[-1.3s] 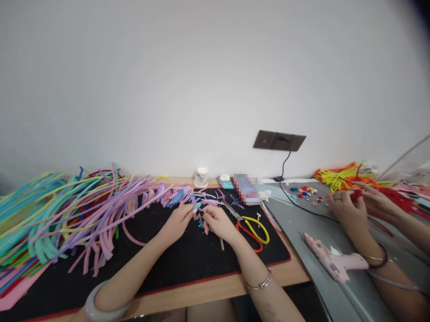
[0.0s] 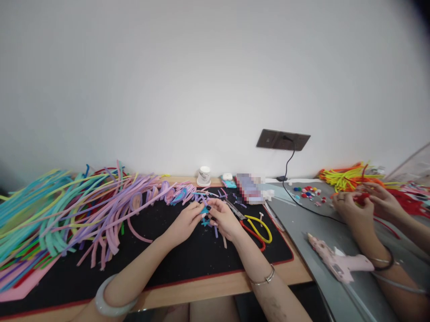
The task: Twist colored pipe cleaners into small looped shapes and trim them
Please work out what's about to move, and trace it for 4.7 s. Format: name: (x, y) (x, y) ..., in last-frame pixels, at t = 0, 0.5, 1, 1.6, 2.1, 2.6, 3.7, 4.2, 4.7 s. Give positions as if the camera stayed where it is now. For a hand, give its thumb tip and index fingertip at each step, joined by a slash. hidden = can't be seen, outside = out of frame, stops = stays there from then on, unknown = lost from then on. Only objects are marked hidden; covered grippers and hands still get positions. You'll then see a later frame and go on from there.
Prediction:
short blue pipe cleaners: (205, 212) (204, 212) (203, 218) hidden hidden (204, 222) (204, 219) (201, 211) (204, 221)
short purple pipe cleaners: (214, 226) (217, 225) (215, 226) (214, 223) (208, 218) (204, 212) (209, 212) (209, 207) (212, 210)
left hand: (204, 213)/(211, 210) (205, 213)/(208, 205) (207, 219)/(212, 213) (201, 205)/(206, 204) (202, 204)/(205, 210) (206, 214)/(202, 227) (205, 213)/(201, 225) (204, 211)/(201, 219) (205, 212)/(200, 223)
right hand: (207, 208)/(209, 205) (205, 207)/(208, 209) (203, 213)/(205, 214) (205, 214)/(205, 211) (205, 210)/(206, 210) (209, 207)/(212, 210) (210, 205)/(213, 209) (213, 201)/(217, 206) (205, 219)/(205, 210)

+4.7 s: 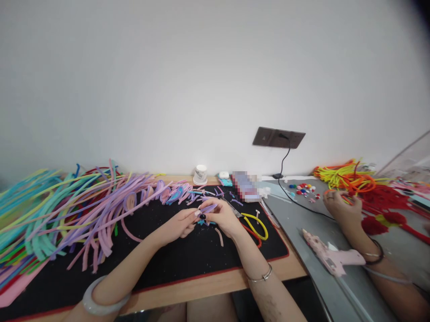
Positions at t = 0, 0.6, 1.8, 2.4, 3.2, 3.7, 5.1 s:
short blue pipe cleaners: (200, 219) (194, 219) (190, 230) (193, 222) (197, 211) (194, 227) (193, 223)
short purple pipe cleaners: (208, 208) (210, 209) (206, 218) (209, 211) (204, 204) (205, 206) (196, 200)
left hand: (201, 211)/(196, 221) (200, 213)/(195, 222) (197, 232)/(193, 231) (201, 218)/(196, 225) (201, 211)/(199, 219) (204, 218)/(201, 224) (199, 207)/(196, 207)
right hand: (201, 217)/(200, 209) (200, 212)/(206, 214) (194, 224)/(198, 231) (201, 210)/(208, 221) (205, 204)/(209, 211) (201, 207)/(203, 211) (201, 211)/(200, 213)

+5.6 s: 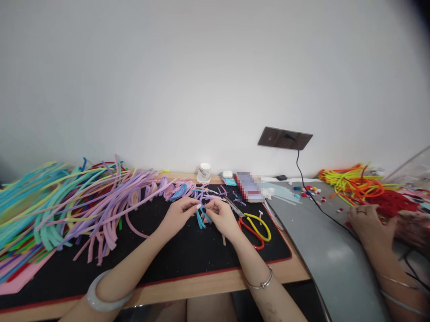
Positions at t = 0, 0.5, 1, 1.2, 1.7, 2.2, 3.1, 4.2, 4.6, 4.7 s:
short blue pipe cleaners: (200, 219) (202, 215) (203, 216) (204, 217) (200, 208) (207, 206) (206, 201) (209, 203) stops
short purple pipe cleaners: (202, 197) (201, 197) (199, 198) (199, 200) (193, 201) (190, 204) (191, 209) (193, 215) stops
left hand: (200, 206)/(201, 205) (199, 207)/(201, 203) (202, 211)/(199, 208) (202, 208)/(198, 210) (200, 203)/(196, 207) (197, 206)/(195, 203) (200, 208)/(201, 212) (205, 210)/(202, 221) stops
right hand: (204, 210)/(205, 210) (206, 210)/(205, 209) (207, 210)/(205, 210) (207, 211)/(202, 209) (204, 209)/(203, 209) (212, 205)/(208, 203) (211, 206)/(214, 197) (205, 207)/(209, 208) stops

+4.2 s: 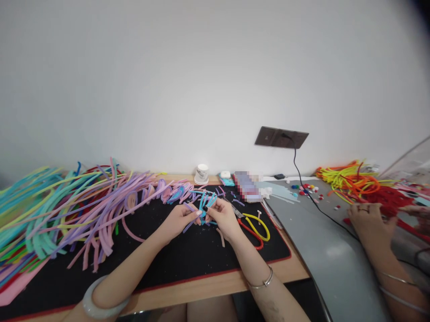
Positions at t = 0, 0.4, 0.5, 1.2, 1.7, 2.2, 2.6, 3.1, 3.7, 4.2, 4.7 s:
short blue pipe cleaners: (207, 205) (207, 207) (207, 206) (205, 205) (211, 211) (208, 218) (208, 213) (207, 210) (211, 215) (214, 211) (211, 210)
short purple pipe cleaners: (191, 217) (192, 216) (191, 216) (192, 217) (195, 216) (194, 222) (192, 216) (191, 215) (194, 218) (195, 208) (191, 207)
left hand: (203, 212)/(200, 222) (204, 215)/(200, 226) (204, 214)/(201, 224) (205, 218)/(202, 225) (208, 222)/(203, 229) (207, 232)/(202, 236) (207, 223)/(200, 229) (207, 220)/(200, 224) (208, 226)/(203, 230) (209, 214)/(206, 215) (204, 210)/(202, 211)
right hand: (203, 208)/(207, 210) (202, 209)/(208, 212) (203, 208)/(208, 211) (200, 211)/(204, 217) (201, 213)/(210, 216) (202, 215)/(209, 223) (205, 207)/(211, 214) (205, 206)/(208, 209) (203, 209)/(210, 220) (207, 202)/(210, 212) (207, 206)/(210, 210)

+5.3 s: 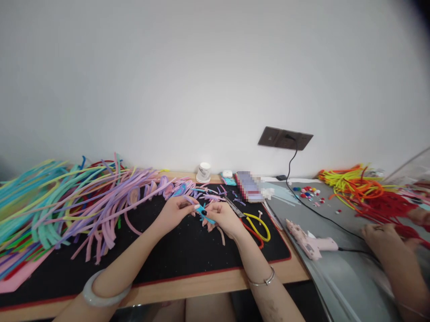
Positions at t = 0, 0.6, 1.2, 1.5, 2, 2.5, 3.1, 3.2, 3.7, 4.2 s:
short blue pipe cleaners: (204, 214) (204, 205) (200, 210) (203, 221) (205, 219) (203, 220) (203, 218) (203, 218) (201, 220) (200, 221)
short purple pipe cleaners: (192, 202) (197, 193) (198, 193) (203, 201) stops
left hand: (199, 206)/(199, 206) (199, 200)/(198, 195) (200, 204)/(201, 207) (203, 210)/(204, 217) (204, 211)/(205, 216) (206, 215)/(205, 216) (207, 217)/(204, 223) (207, 217)/(203, 222) (206, 218)/(198, 226) (207, 221)/(202, 225)

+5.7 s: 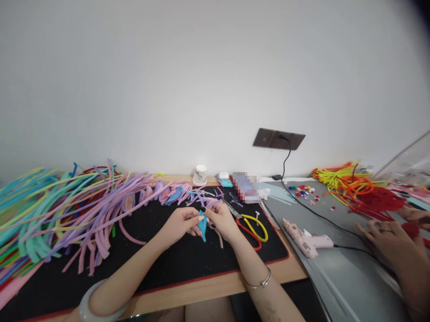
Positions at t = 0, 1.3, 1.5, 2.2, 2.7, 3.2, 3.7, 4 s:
short blue pipe cleaners: (202, 225) (202, 228) (202, 228) (200, 224) (200, 223) (201, 226) (200, 228) (200, 235)
short purple pipe cleaners: (208, 206) (207, 207) (207, 206) (202, 204) (201, 205) (199, 207) (197, 209) (196, 212)
left hand: (206, 217)/(199, 224) (205, 216)/(199, 222) (205, 217)/(199, 226) (207, 219)/(201, 223) (208, 221)/(204, 224) (208, 224)/(203, 226) (207, 224)/(201, 229) (208, 231)/(201, 235)

